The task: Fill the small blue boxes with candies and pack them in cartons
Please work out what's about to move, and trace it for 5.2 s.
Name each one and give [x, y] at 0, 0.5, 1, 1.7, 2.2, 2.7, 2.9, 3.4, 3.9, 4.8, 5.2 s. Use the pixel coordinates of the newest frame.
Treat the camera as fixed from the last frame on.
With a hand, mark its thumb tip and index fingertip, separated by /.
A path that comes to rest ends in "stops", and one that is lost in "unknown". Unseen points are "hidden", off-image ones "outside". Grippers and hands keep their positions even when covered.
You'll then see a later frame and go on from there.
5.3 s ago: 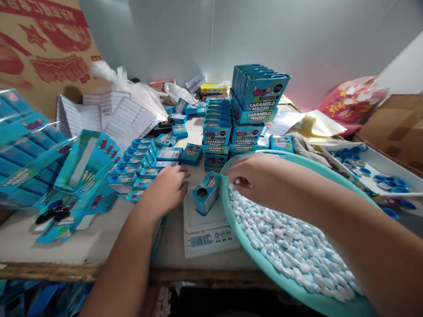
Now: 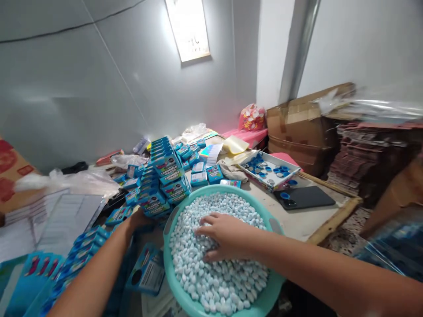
small blue candy box: hidden [75, 246] [184, 212] [201, 216] [204, 217] [202, 219] [202, 219] [204, 218] [203, 217] [205, 220] [203, 217]
handful of blue and white candies: hidden hidden hidden [206, 191] [208, 200] [207, 201] [208, 200] [210, 200] [207, 202] [206, 207] hidden
right hand: [206, 268]/[195, 238] [218, 268]/[199, 221] [211, 258]/[199, 235] [196, 183]/[202, 182] [200, 182]/[207, 185] [203, 183]/[207, 187] [203, 184]/[207, 189] [207, 185]/[208, 194] [205, 187]/[205, 194] [203, 188]/[200, 195] [202, 188]/[195, 197]

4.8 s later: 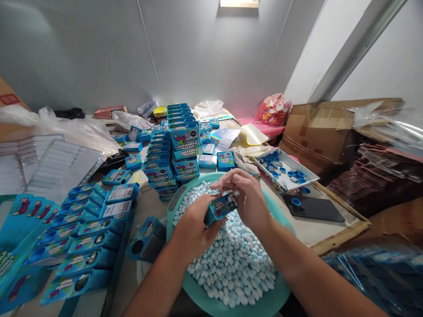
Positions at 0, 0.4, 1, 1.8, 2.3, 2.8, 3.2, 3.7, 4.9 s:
small blue candy box: [221, 208] [218, 204] [213, 199] [197, 201] [202, 204] [215, 208] [218, 208] [218, 208] [208, 201]
left hand: [225, 215]/[223, 195] [223, 209]/[219, 192] [219, 206]/[212, 189] [199, 203]/[196, 181] [205, 206]/[201, 184] [219, 216]/[220, 194] [223, 217]/[223, 194] [224, 216]/[220, 197] [217, 207]/[211, 190]
right hand: [232, 174]/[226, 182] [234, 175]/[222, 183] [249, 169]/[224, 168] [209, 231]/[209, 223] [224, 195]/[224, 198] [227, 170]/[231, 178] [222, 174]/[222, 183] [227, 179]/[227, 183] [217, 187]/[212, 178]

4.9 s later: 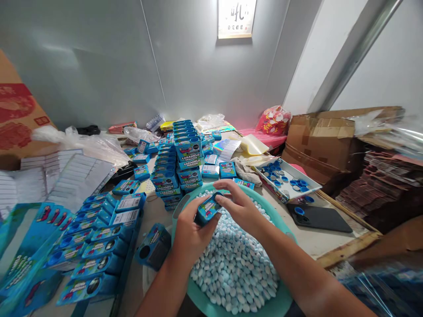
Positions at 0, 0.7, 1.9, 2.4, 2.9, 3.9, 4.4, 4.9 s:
small blue candy box: [210, 209] [198, 201] [211, 209] [213, 208] [209, 210] [216, 212] [220, 213] [221, 211]
left hand: [219, 214]/[212, 198] [207, 205]/[197, 192] [221, 215]/[216, 199] [220, 215]/[214, 199] [219, 213]/[211, 198] outside [208, 259]/[208, 252] [213, 239]/[217, 238]
right hand: [218, 196]/[213, 187] [215, 219]/[218, 215] [222, 197]/[213, 197] [228, 195]/[219, 191] [220, 194]/[211, 189] unknown

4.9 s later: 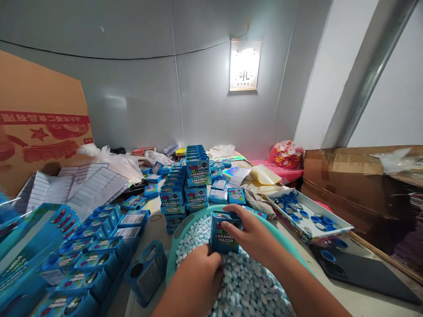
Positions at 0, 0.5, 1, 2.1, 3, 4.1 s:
left hand: [215, 270]/[221, 272] [218, 267]/[224, 268] [148, 249]/[154, 249] [147, 247]/[149, 241] [155, 257]/[159, 249] [143, 278]/[151, 264]
right hand: [224, 222]/[222, 212] [224, 222]/[221, 212] [222, 222]/[222, 213] [222, 225]/[222, 216] [223, 224]/[222, 217] [223, 225]/[221, 222]

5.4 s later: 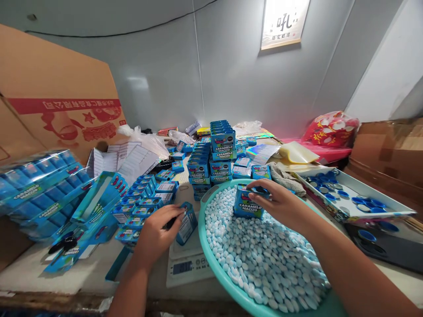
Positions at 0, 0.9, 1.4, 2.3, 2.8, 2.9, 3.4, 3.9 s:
small blue candy box: [249, 202] [250, 201] [250, 201] [248, 187] stops
left hand: [182, 216]/[186, 212] [192, 220]/[192, 207] [189, 223]/[182, 221] [160, 197]/[170, 193] [218, 237]/[219, 232] [239, 256]/[239, 239] [246, 246]/[247, 248] [246, 238]/[248, 239]
right hand: [249, 192]/[246, 191] [248, 193]/[246, 190] [248, 193]/[246, 190] [223, 223]/[216, 219] [230, 221]/[225, 225] [233, 218]/[226, 220] [225, 207]/[220, 207] [220, 205]/[213, 207]

